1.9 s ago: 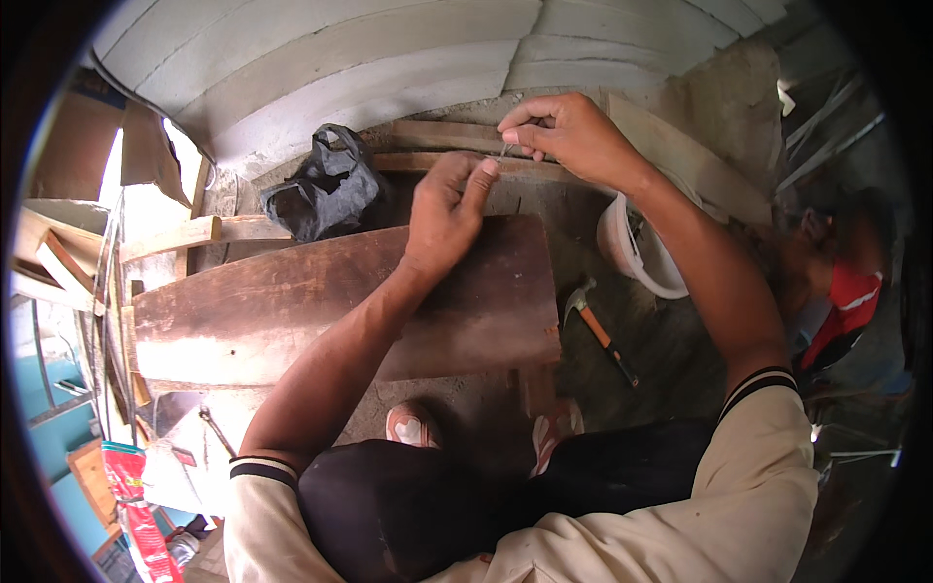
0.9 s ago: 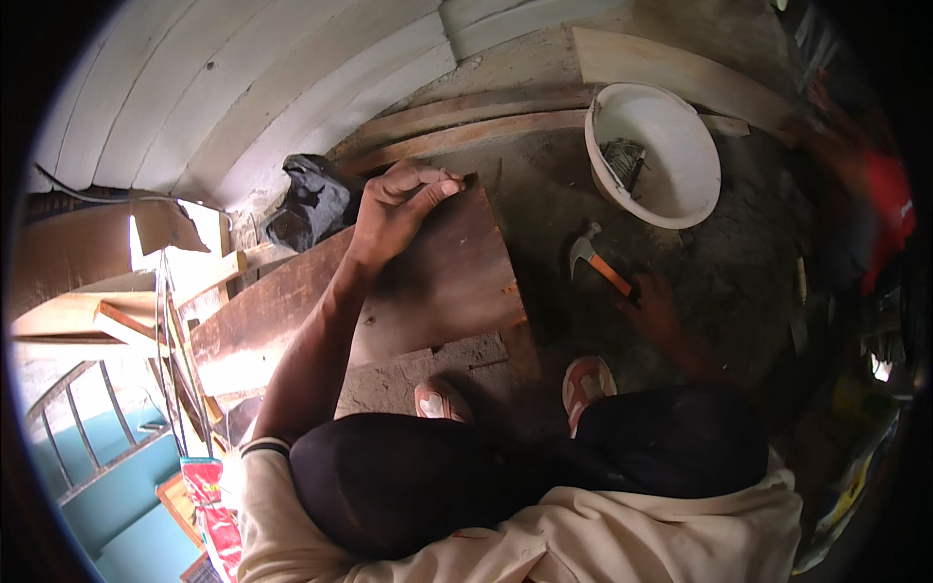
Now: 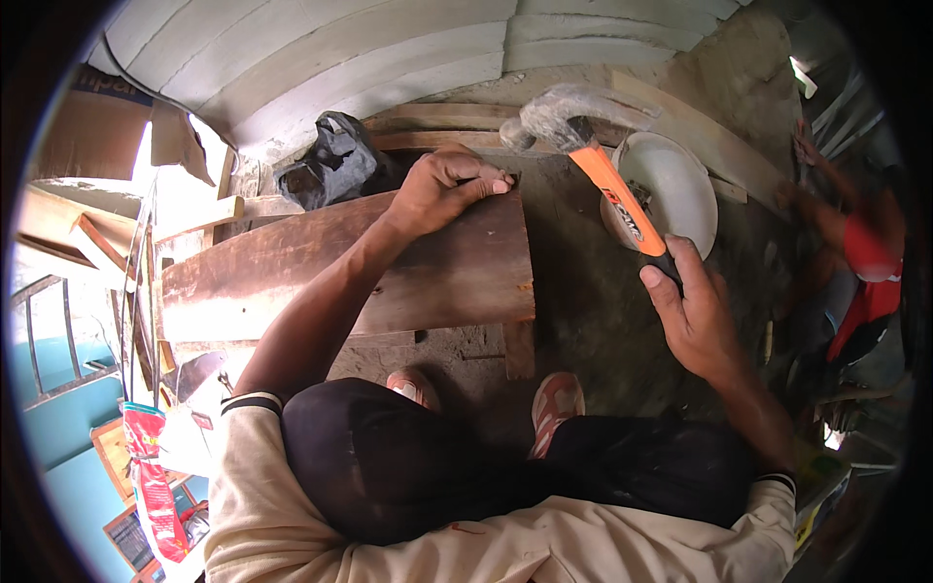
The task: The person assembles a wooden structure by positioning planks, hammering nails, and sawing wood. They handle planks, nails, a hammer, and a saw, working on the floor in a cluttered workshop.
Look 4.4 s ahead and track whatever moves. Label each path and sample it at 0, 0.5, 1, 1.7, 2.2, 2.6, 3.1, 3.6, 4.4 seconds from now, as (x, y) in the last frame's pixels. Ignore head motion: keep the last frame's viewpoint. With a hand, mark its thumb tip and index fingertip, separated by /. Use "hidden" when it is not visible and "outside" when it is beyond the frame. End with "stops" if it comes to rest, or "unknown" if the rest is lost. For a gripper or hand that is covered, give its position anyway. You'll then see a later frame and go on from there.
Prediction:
claw hammer with orange handle: (609, 187) (643, 157) (660, 134) (580, 199) (591, 168) (590, 184) (569, 212) (567, 225) (621, 262)
left hand: (501, 190)/(506, 183) (504, 191)/(508, 184) (491, 159)/(484, 150) (481, 163)/(483, 154) (482, 162)/(482, 152) (478, 164)/(476, 154) (479, 157)/(478, 147) (480, 156)/(478, 143) (482, 171)/(480, 176)
right hand: (647, 275)/(654, 242) (648, 250)/(658, 219) (673, 251)/(674, 226) (621, 261)/(639, 258) (628, 239)/(651, 249) (610, 246)/(636, 240) (606, 269)/(624, 260) (593, 268)/(616, 260) (621, 318)/(628, 318)

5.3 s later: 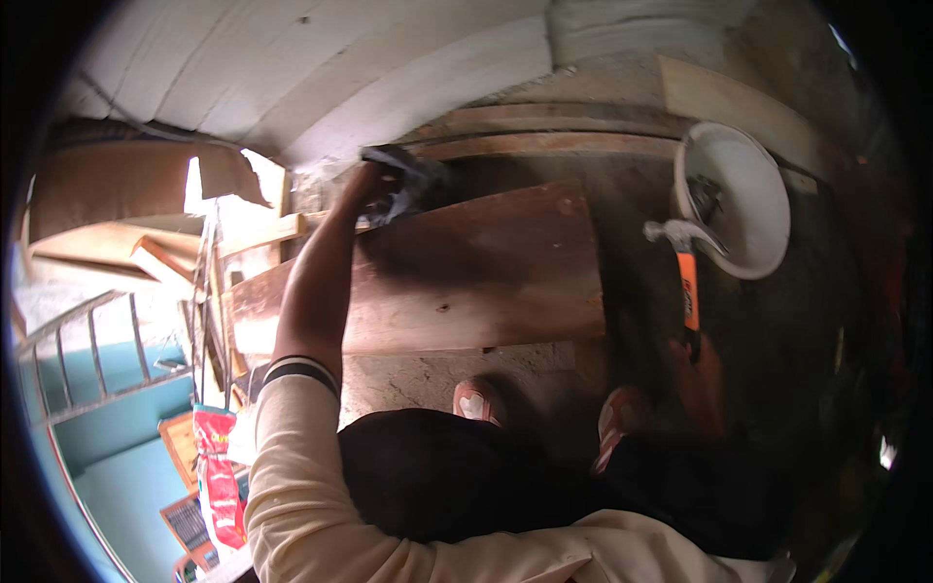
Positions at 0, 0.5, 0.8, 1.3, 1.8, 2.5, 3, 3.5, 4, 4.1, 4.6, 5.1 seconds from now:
claw hammer with orange handle: (687, 281) (679, 285) (695, 289) (766, 295) (686, 310) (843, 357) (692, 311) (663, 334) (590, 426) (596, 406) (589, 417) (696, 326)
left hand: (396, 182)/(392, 171) (375, 171)/(374, 171) (335, 134)/(334, 130) (567, 298)/(568, 285) (574, 293)/(573, 280) (574, 295)/(577, 287) (538, 334)/(583, 263) (541, 327)/(588, 246) (542, 339)/(615, 270) (544, 340)/(610, 271) (555, 344)/(626, 281) (539, 341)/(532, 228)
right hand: (673, 344)/(680, 348) (668, 347)/(674, 347) (682, 354)/(688, 355) (742, 360)/(731, 351) (704, 382)/(710, 350) (749, 410)/(760, 359) (696, 368)/(679, 361) (673, 387)/(668, 372) (635, 430)/(620, 413) (637, 422)/(623, 402) (629, 432)/(622, 407) (709, 389)/(717, 355)

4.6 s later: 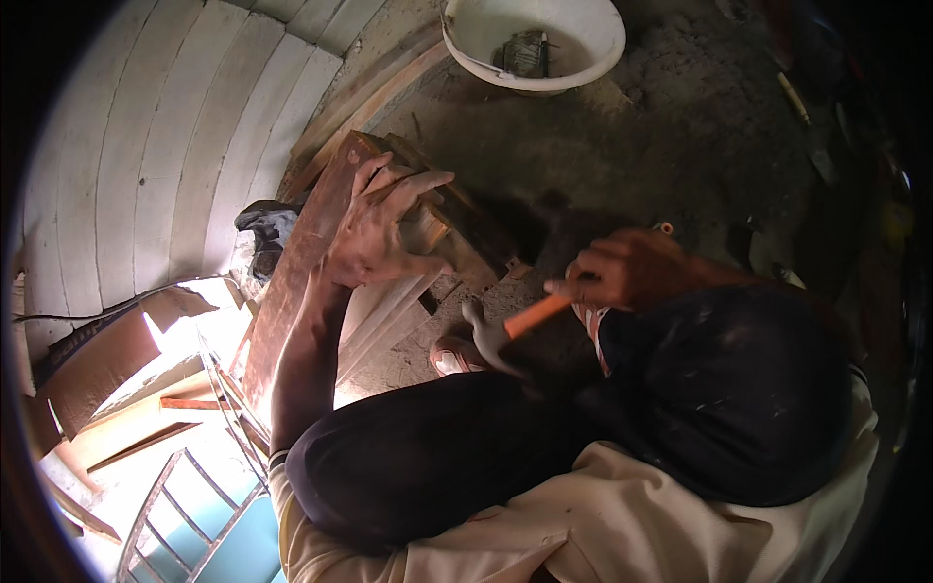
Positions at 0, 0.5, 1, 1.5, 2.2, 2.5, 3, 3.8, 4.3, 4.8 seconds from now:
claw hammer with orange handle: (534, 315) (527, 164) (267, 21) hidden (479, 130) hidden (493, 188) (575, 134) (599, 182) (599, 182)
left hand: (439, 268)/(450, 172) (436, 275)/(353, 194) (413, 256)/(359, 193) (419, 258)/(360, 192) (418, 255)/(365, 193) (418, 251)/(364, 191) unknown
right hand: (587, 306)/(550, 286) (598, 207)/(582, 168) (520, 89)/(481, 57) unknown

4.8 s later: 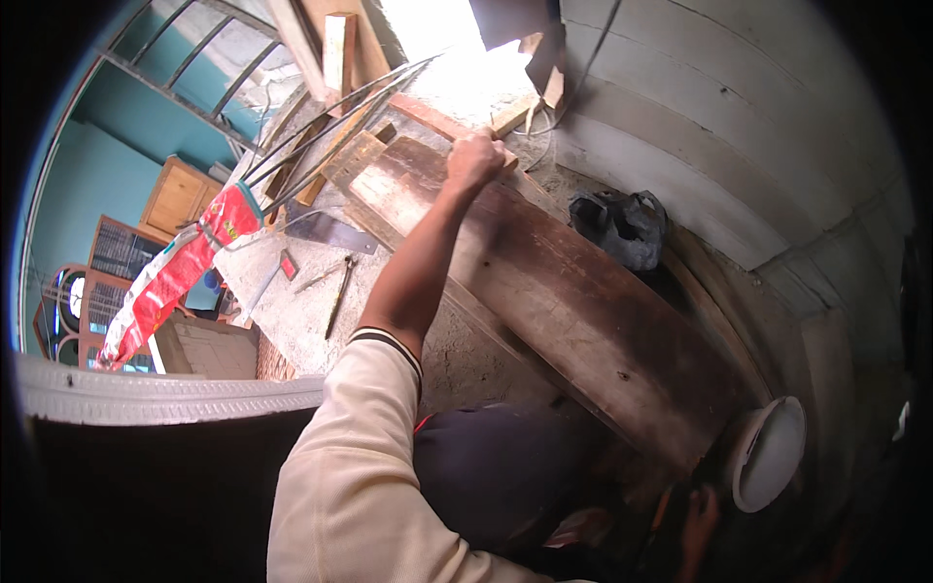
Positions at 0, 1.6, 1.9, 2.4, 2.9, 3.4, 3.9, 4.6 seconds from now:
narrow reddish-brown wooden strip: (452, 128) (399, 197) (448, 246) (503, 275) (516, 275) stops
hand saw with wooden handle: (321, 229) (321, 229) (321, 229) (321, 229) (321, 229) (317, 225) (309, 224) (285, 207)
left hand: (497, 141)/(491, 140) (445, 341)/(432, 294) (475, 419)/(460, 363) (486, 410)/(458, 350) (357, 241)/(343, 244) (339, 231)/(342, 234) (324, 232)/(335, 231) (334, 263)/(339, 254)
right hand: (696, 491)/(704, 479) (693, 561)/(694, 556) (738, 542)/(739, 537) (771, 506)/(771, 497) (788, 483)/(790, 474) (801, 470)/(803, 464) (810, 445)/(812, 435) (752, 352)/(751, 333)

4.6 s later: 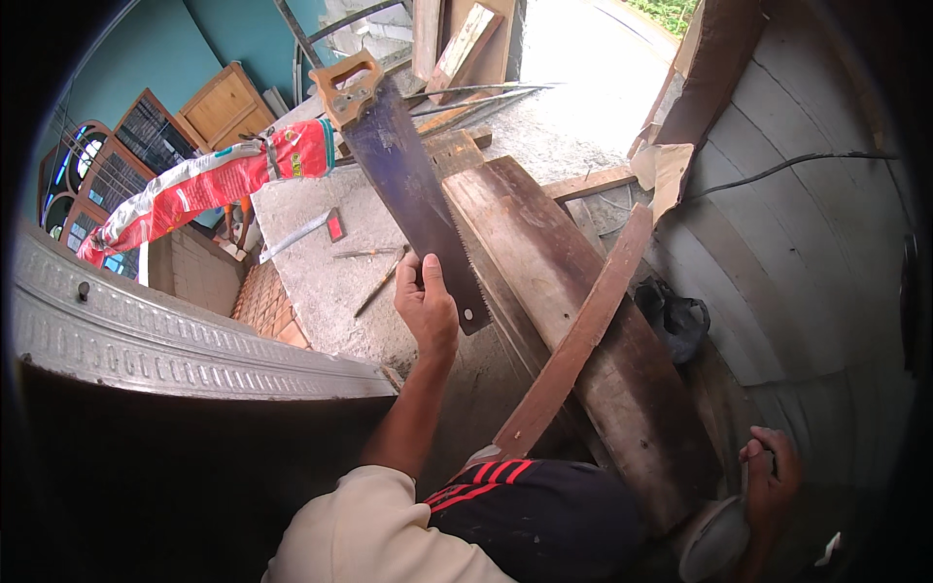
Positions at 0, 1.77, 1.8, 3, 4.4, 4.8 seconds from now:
narrow reddish-brown wooden strip: (586, 332) (566, 320) (558, 324) (519, 348) (502, 336) (497, 340)
hand saw with wooden handle: (399, 178) (766, 435) (768, 427) (586, 436) (571, 426) (542, 429)
left hand: (429, 257)/(434, 250) (534, 377)/(517, 335) (522, 380)/(509, 340) (503, 338)/(475, 359) (497, 377)/(469, 346) (481, 363)/(470, 347)
right hand: (752, 450)/(754, 437) (768, 565)/(782, 518) (766, 562)/(779, 512) (626, 537)/(644, 491) (604, 504)/(617, 461) (610, 499)/(624, 454)

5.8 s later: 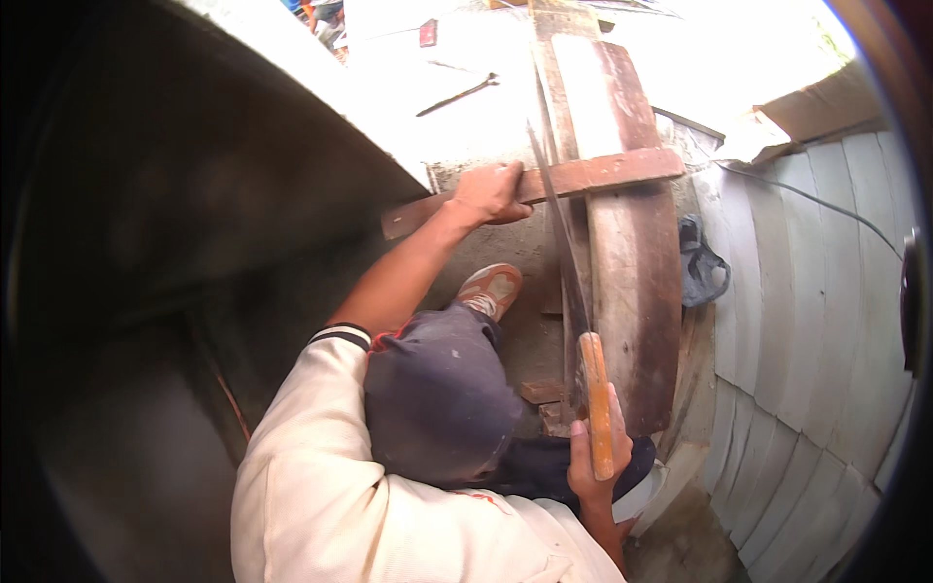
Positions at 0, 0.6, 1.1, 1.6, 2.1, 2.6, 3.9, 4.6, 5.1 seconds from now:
narrow reddish-brown wooden strip: (535, 185) (538, 180) (540, 179) (541, 180) (540, 179) (541, 181) (646, 427) (632, 431) (635, 432)
hand saw with wooden handle: (574, 289) (571, 260) (571, 253) (573, 253) (577, 276) (573, 259) (641, 485) (633, 493) (641, 494)
left hand: (526, 209)/(511, 174) (518, 195)/(510, 172) (520, 198)/(510, 171) (524, 200)/(512, 176) (525, 200)/(514, 173) (524, 199)/(515, 175) (636, 420)/(661, 412) (662, 405)/(649, 392) (657, 415)/(650, 397)
right hand: (576, 429)/(607, 395) (581, 404)/(609, 365) (580, 383)/(607, 346) (583, 386)/(611, 347) (587, 408)/(616, 370) (583, 389)/(611, 352) (563, 527)/(594, 529) (574, 560)/(589, 549) (587, 561)/(595, 553)

